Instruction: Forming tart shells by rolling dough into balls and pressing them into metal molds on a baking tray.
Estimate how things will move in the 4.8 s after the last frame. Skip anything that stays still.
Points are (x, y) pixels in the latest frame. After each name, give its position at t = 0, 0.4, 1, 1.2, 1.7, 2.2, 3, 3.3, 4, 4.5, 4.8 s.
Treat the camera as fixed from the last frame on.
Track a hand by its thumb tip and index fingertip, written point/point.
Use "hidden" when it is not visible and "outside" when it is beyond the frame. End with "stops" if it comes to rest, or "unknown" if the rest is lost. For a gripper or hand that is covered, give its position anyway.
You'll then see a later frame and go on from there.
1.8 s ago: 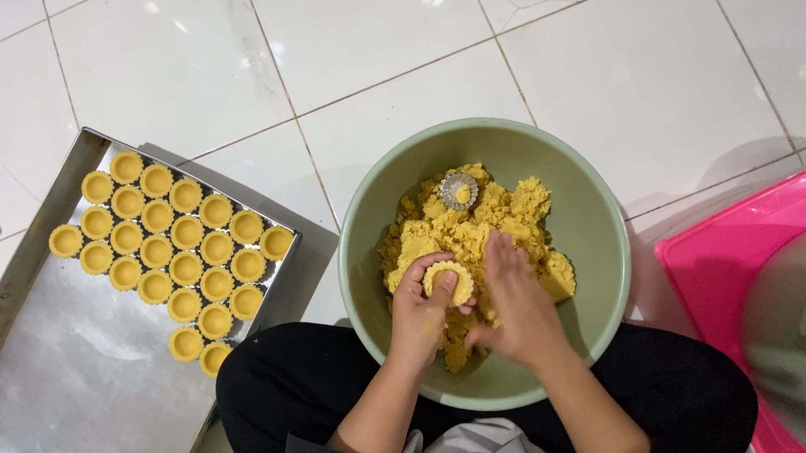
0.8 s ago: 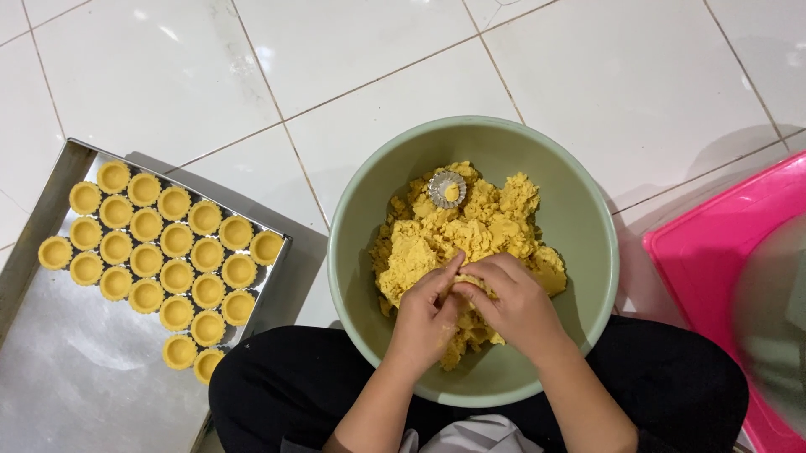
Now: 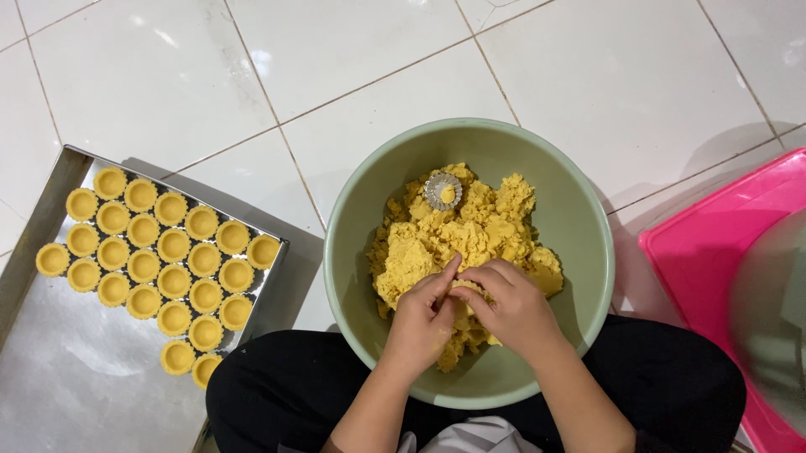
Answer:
fluted tart mold lined with dough: (465, 293) (464, 294) (460, 303) (457, 308) (478, 314) (482, 311) (483, 325) (477, 323) (475, 330) (479, 327) (481, 323)
left hand: (452, 306)/(459, 256) (450, 304)/(458, 260) (453, 312)/(458, 275) (455, 304)/(459, 272) (459, 287)/(478, 246) (443, 270)/(482, 249) (454, 293)/(501, 260) (437, 289)/(479, 271) (440, 280)/(488, 250) (452, 300)/(507, 288) (442, 285)/(495, 260)
right hand: (461, 286)/(463, 276) (462, 288)/(461, 276) (458, 297)/(463, 286) (450, 348)/(457, 258) (522, 301)/(500, 232) (498, 367)/(496, 242) (466, 363)/(484, 242) (575, 335)/(461, 278) (487, 347)/(448, 254) (479, 360)/(457, 263) (567, 324)/(502, 245)

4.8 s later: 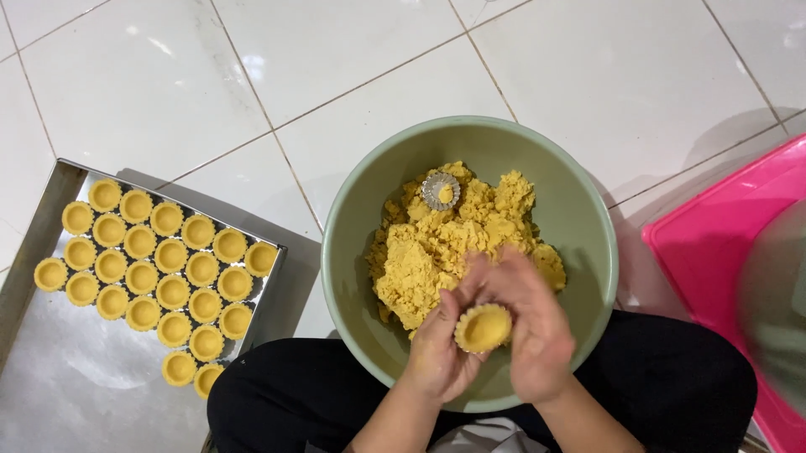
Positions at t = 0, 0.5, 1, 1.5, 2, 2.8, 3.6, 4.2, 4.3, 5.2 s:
fluted tart mold lined with dough: (484, 328) (476, 330) (464, 322) (463, 328) (465, 332) (459, 319) (470, 304) (480, 303) (480, 303) (478, 310)
left hand: (442, 289)/(496, 262) (436, 298)/(480, 284) (416, 277)/(475, 292) (421, 274)/(474, 299) (430, 274)/(478, 303) (407, 272)/(476, 302) (463, 306)/(459, 275) (472, 309)/(476, 270) (468, 307)/(476, 272) (466, 319)/(484, 278)
right hand: (573, 331)/(504, 249) (518, 338)/(446, 274) (494, 293)/(470, 276) (460, 317)/(461, 298) (459, 323)/(463, 303) (454, 317)/(514, 251) (478, 300)/(479, 279) (480, 294)/(487, 279) (474, 293)/(483, 280) (472, 305)/(481, 291)

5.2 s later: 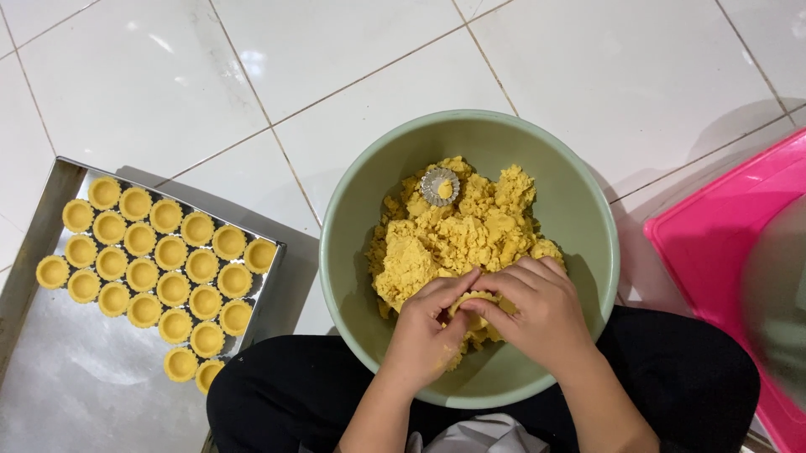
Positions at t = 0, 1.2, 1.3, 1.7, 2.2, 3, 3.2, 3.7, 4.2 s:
fluted tart mold lined with dough: (476, 308) (485, 342) (493, 320) (491, 324) (471, 318) (467, 325) (462, 316) (459, 315) (472, 325)
left hand: (464, 317)/(481, 275) (486, 360)/(486, 321) (452, 291)/(498, 260) (445, 293)/(495, 275) (427, 288)/(476, 280) (416, 279)/(483, 301) (406, 274)/(482, 302) (407, 269)/(483, 299) (447, 291)/(483, 289)
right hand: (470, 302)/(478, 288) (459, 384)/(444, 275) (518, 357)/(504, 246) (512, 376)/(486, 260) (525, 331)/(452, 272) (457, 322)/(459, 304) (465, 312)/(478, 264) (464, 313)/(521, 228) (504, 372)/(444, 285)

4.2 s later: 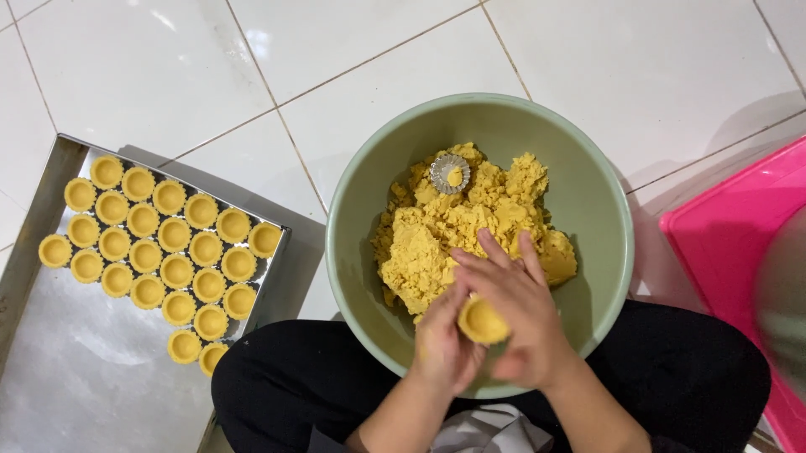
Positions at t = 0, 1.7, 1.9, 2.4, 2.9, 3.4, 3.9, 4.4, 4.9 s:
fluted tart mold lined with dough: (485, 318) outside stops
small ball of yellow dough: hidden hidden hidden hidden (485, 275) (462, 286) (471, 283) (460, 291) hidden
left hand: (455, 282)/(491, 280) (291, 204)/(297, 190) (242, 219)/(245, 194) (441, 254)/(447, 232) (435, 247)/(432, 225) (415, 256)/(412, 224) (487, 298)/(485, 263) (429, 254)/(455, 260) (460, 277)/(499, 280)
right hand: (515, 366)/(453, 275) (792, 411)/(780, 373) (748, 358)/(722, 349) (470, 341)/(489, 271) (464, 295)/(484, 259) (474, 293)/(494, 241) (477, 314)/(476, 260) (503, 284)/(489, 264) (464, 289)/(480, 230)

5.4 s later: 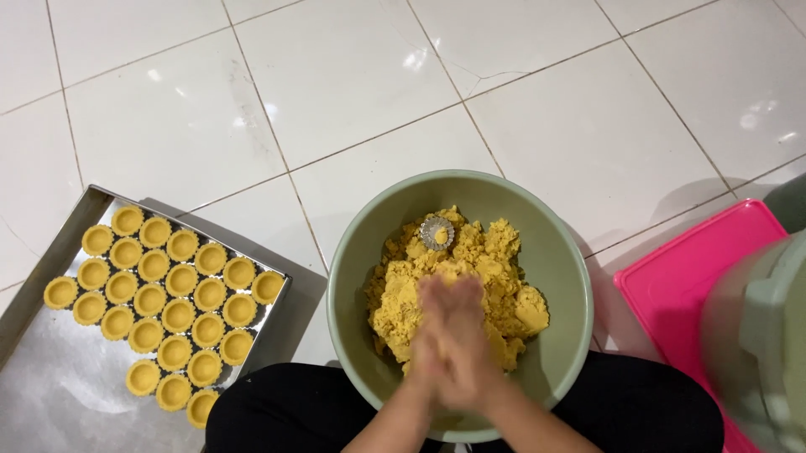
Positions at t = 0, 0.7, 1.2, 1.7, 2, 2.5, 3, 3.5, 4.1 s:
small ball of yellow dough: hidden hidden hidden hidden hidden hidden (500, 296) (469, 303) (464, 306)
fluted metal tart mold: hidden hidden hidden hidden hidden (456, 266) (443, 304) (466, 310) (464, 313)
left hand: (437, 312)/(466, 289) (383, 297)/(404, 285) (388, 295)/(409, 286) (389, 296)/(411, 285) (391, 295)/(411, 285) (429, 312)/(422, 274) (444, 314)/(447, 283) (472, 318)/(463, 281) (457, 313)/(460, 298)
right hand: (434, 335)/(437, 280) (441, 240)/(448, 218) (449, 245)/(457, 239) (450, 246)/(446, 236) (455, 247)/(454, 235) (470, 259)/(473, 264) (495, 306)/(504, 271) (476, 316)/(480, 271) (476, 315)/(472, 290)

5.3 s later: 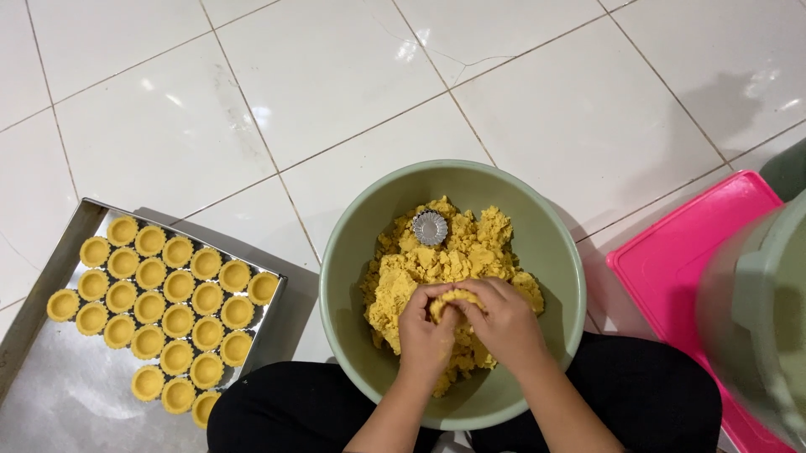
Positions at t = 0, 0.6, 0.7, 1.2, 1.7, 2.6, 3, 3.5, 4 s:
small ball of yellow dough: (456, 303) (455, 298) (457, 302) (458, 298) (459, 303) (459, 304) (455, 306) (433, 308) hidden
fluted metal tart mold: (456, 308) (455, 304) (457, 307) (458, 305) (459, 310) (459, 310) (454, 311) (433, 313) hidden
right hand: (462, 299)/(461, 285) (467, 297)/(468, 282) (463, 301)/(463, 284) (466, 297)/(473, 281) (463, 301)/(464, 284) (458, 304)/(466, 288) (446, 312)/(457, 294) (444, 405)/(429, 319) (437, 400)/(413, 354)

